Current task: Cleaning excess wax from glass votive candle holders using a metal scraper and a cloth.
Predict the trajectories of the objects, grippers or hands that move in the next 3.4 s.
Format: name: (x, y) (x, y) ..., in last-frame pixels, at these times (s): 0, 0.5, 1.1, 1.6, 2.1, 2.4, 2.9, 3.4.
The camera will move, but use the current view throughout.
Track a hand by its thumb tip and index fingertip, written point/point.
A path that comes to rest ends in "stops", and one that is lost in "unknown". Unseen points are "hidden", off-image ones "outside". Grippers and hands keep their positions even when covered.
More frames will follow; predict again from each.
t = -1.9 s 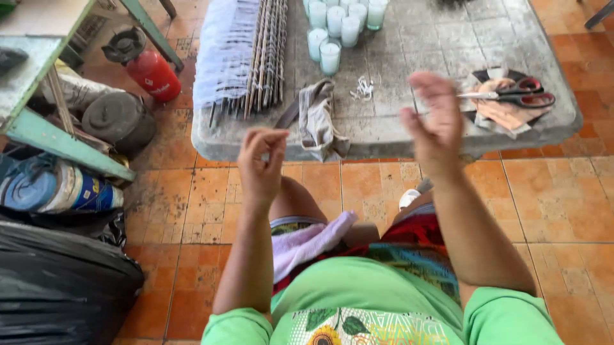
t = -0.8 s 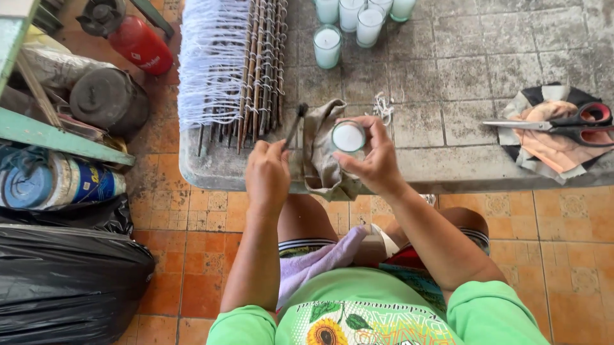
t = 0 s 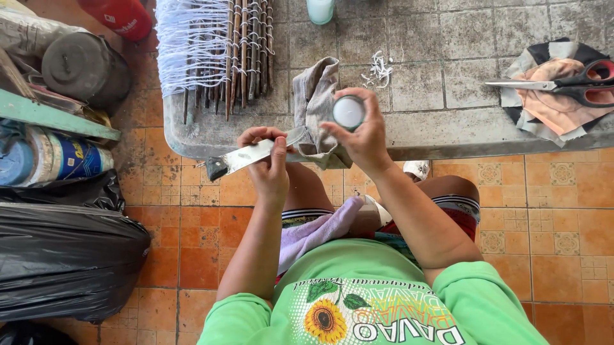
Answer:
glass votive candle with white wax: (349, 112) (379, 104) (375, 109) (376, 117) stops
metal knife blade scraper: (251, 154) (254, 135) (256, 142) (311, 136) (319, 137) (320, 138) (321, 139) (320, 125)
left hand: (280, 137)/(263, 132) (265, 122)/(256, 114) (253, 132)/(262, 126) (324, 119)/(339, 107) (333, 119)/(348, 108) (333, 120)/(349, 110) (336, 121)/(353, 113) (342, 113)/(359, 116)
right hand: (323, 125)/(346, 96) (358, 115)/(386, 83) (354, 120)/(387, 82) (354, 127)/(377, 97) (354, 126)/(379, 102) (350, 128)/(373, 103) (346, 133)/(370, 105) (352, 130)/(372, 100)

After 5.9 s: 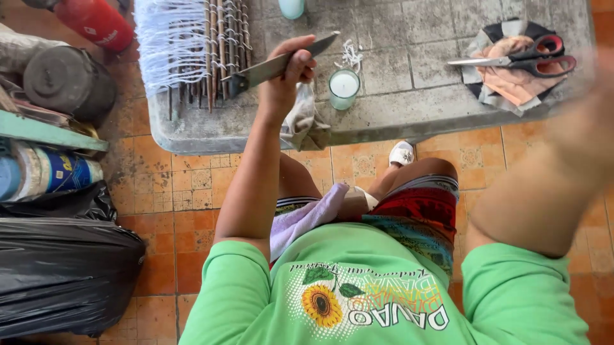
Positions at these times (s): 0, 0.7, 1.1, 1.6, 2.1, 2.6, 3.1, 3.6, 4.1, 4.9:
metal knife blade scraper: (281, 64) (261, 73) (260, 94) (291, 102) (301, 107) (302, 106) (271, 98) (301, 93) (289, 78) (300, 82)
left hand: (304, 55)/(311, 42) (284, 58)/(291, 49) (274, 77)/(284, 69) (307, 85)/(320, 79) (318, 89)/(331, 84) (322, 90)/(334, 91) (295, 81)/(298, 71) (336, 85)/(335, 76) (328, 73)/(330, 69) (335, 77)/(337, 73)
right hand: (601, 83)/(588, 71) (363, 40)/(360, 35) (332, 105)/(351, 38) (328, 104)/(342, 69) (329, 106)/(345, 73) (329, 107)/(343, 72) (333, 104)/(347, 54) (334, 105)/(362, 46) (353, 99)/(365, 42) (333, 109)/(340, 68)

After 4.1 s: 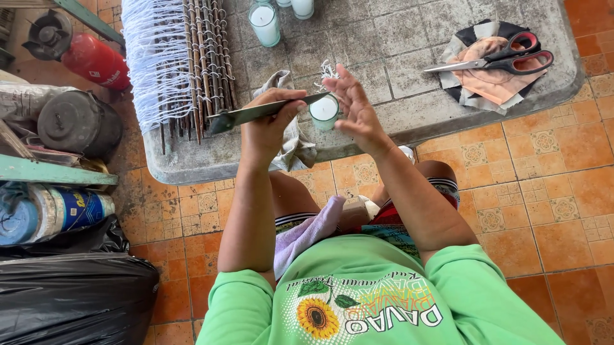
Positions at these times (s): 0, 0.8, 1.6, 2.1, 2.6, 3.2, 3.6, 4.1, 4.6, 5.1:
metal knife blade scraper: (267, 110) (277, 113) (230, 116) (251, 137) (237, 138) (239, 133) (255, 132) (278, 134) stops
left hand: (304, 101)/(305, 97) (310, 104)/(311, 101) (248, 99)/(251, 94) (286, 120)/(286, 110) (248, 118)/(259, 113) (239, 115)/(258, 111) (268, 115)/(277, 106) (291, 117)/(302, 107) stops
right hand: (333, 121)/(339, 66) (316, 132)/(319, 92) (319, 126)/(324, 83) (327, 143)/(323, 102) (324, 128)/(338, 75) (317, 127)/(336, 75) (313, 124)/(329, 90) (312, 127)/(326, 93) (313, 128)/(323, 96) (311, 130)/(320, 97)

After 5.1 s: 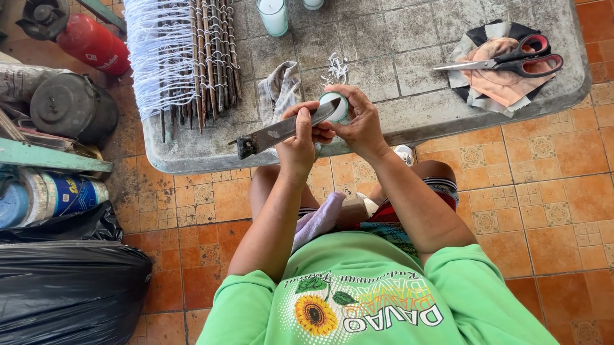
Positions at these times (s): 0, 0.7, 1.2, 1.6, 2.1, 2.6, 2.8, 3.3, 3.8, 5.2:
glass votive candle with white wax: (334, 107) (333, 109) (328, 103) (328, 102) (328, 102) (325, 102) (325, 102) (328, 101) (328, 103) (315, 103)
metal knife blade scraper: (287, 127) (287, 121) (252, 95) (249, 102) (248, 102) (258, 115) (271, 119) (281, 121) (274, 106) (215, 140)
left hand: (300, 111)/(313, 104) (308, 107)/(319, 107) (264, 77)/(278, 72) (252, 87)/(262, 77) (250, 86)/(260, 78) (267, 99)/(281, 91) (284, 103)/(298, 95) (294, 105)/(308, 99) (293, 95)/(307, 98) (230, 126)/(232, 112)
right hand: (318, 123)/(329, 90) (317, 127)/(326, 93) (323, 124)/(325, 78) (344, 96)/(344, 88) (356, 98)/(339, 68) (315, 123)/(321, 80) (311, 122)/(322, 82) (313, 120)/(324, 83) (313, 123)/(322, 83) (323, 103)/(307, 73)

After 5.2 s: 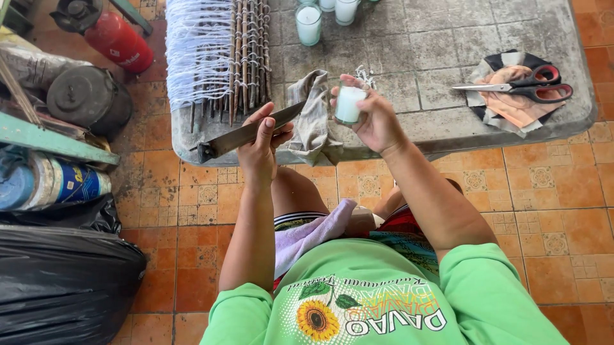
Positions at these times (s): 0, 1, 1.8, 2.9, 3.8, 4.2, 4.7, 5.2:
glass votive candle with white wax: (349, 105) (307, 135) (310, 135) (342, 109) (359, 106) (347, 105) (301, 136) (296, 140)
metal knife blade scraper: (251, 132) (260, 176) (262, 161) (247, 156) (302, 99) (268, 122) (256, 165) (262, 167)
left hand: (268, 120)/(269, 107) (280, 152)/(282, 144) (280, 147)/(287, 145) (264, 142)/(272, 139) (332, 88)/(336, 82) (298, 105)/(299, 97) (275, 148)/(279, 143) (281, 150)/(284, 147)
right hand: (356, 106)/(343, 79) (320, 147)/(300, 129) (324, 147)/(302, 130) (336, 126)/(342, 96) (378, 88)/(379, 65) (338, 126)/(341, 97) (313, 149)/(299, 125) (313, 150)/(298, 126)

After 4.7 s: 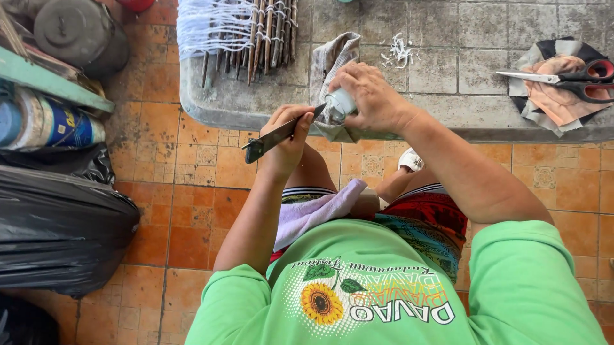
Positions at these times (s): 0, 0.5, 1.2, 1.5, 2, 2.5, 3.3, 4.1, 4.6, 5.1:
glass votive candle with white wax: (340, 104) (335, 109) (340, 113) (342, 114) (345, 115) stops
metal knife blade scraper: (284, 131) (289, 135) (293, 137) (290, 134) (286, 132) (280, 129) (296, 144) (281, 138) (294, 137) (288, 133)
left hand: (308, 114)/(312, 110) (313, 117)/(317, 114) (316, 122)/(320, 121) (315, 122)/(320, 122) (311, 120)/(317, 118) (304, 120)/(310, 123) (322, 124)/(325, 121) (306, 130)/(309, 128) (319, 123)/(322, 120) (315, 121)/(321, 120)
right hand: (342, 121)/(331, 92) (342, 122)/(331, 93) (353, 124)/(332, 96) (357, 125)/(336, 100) (355, 125)/(336, 101) (358, 124)/(337, 102) (358, 126)/(337, 101) (360, 124)/(340, 102) (351, 124)/(339, 101) (349, 124)/(341, 102)

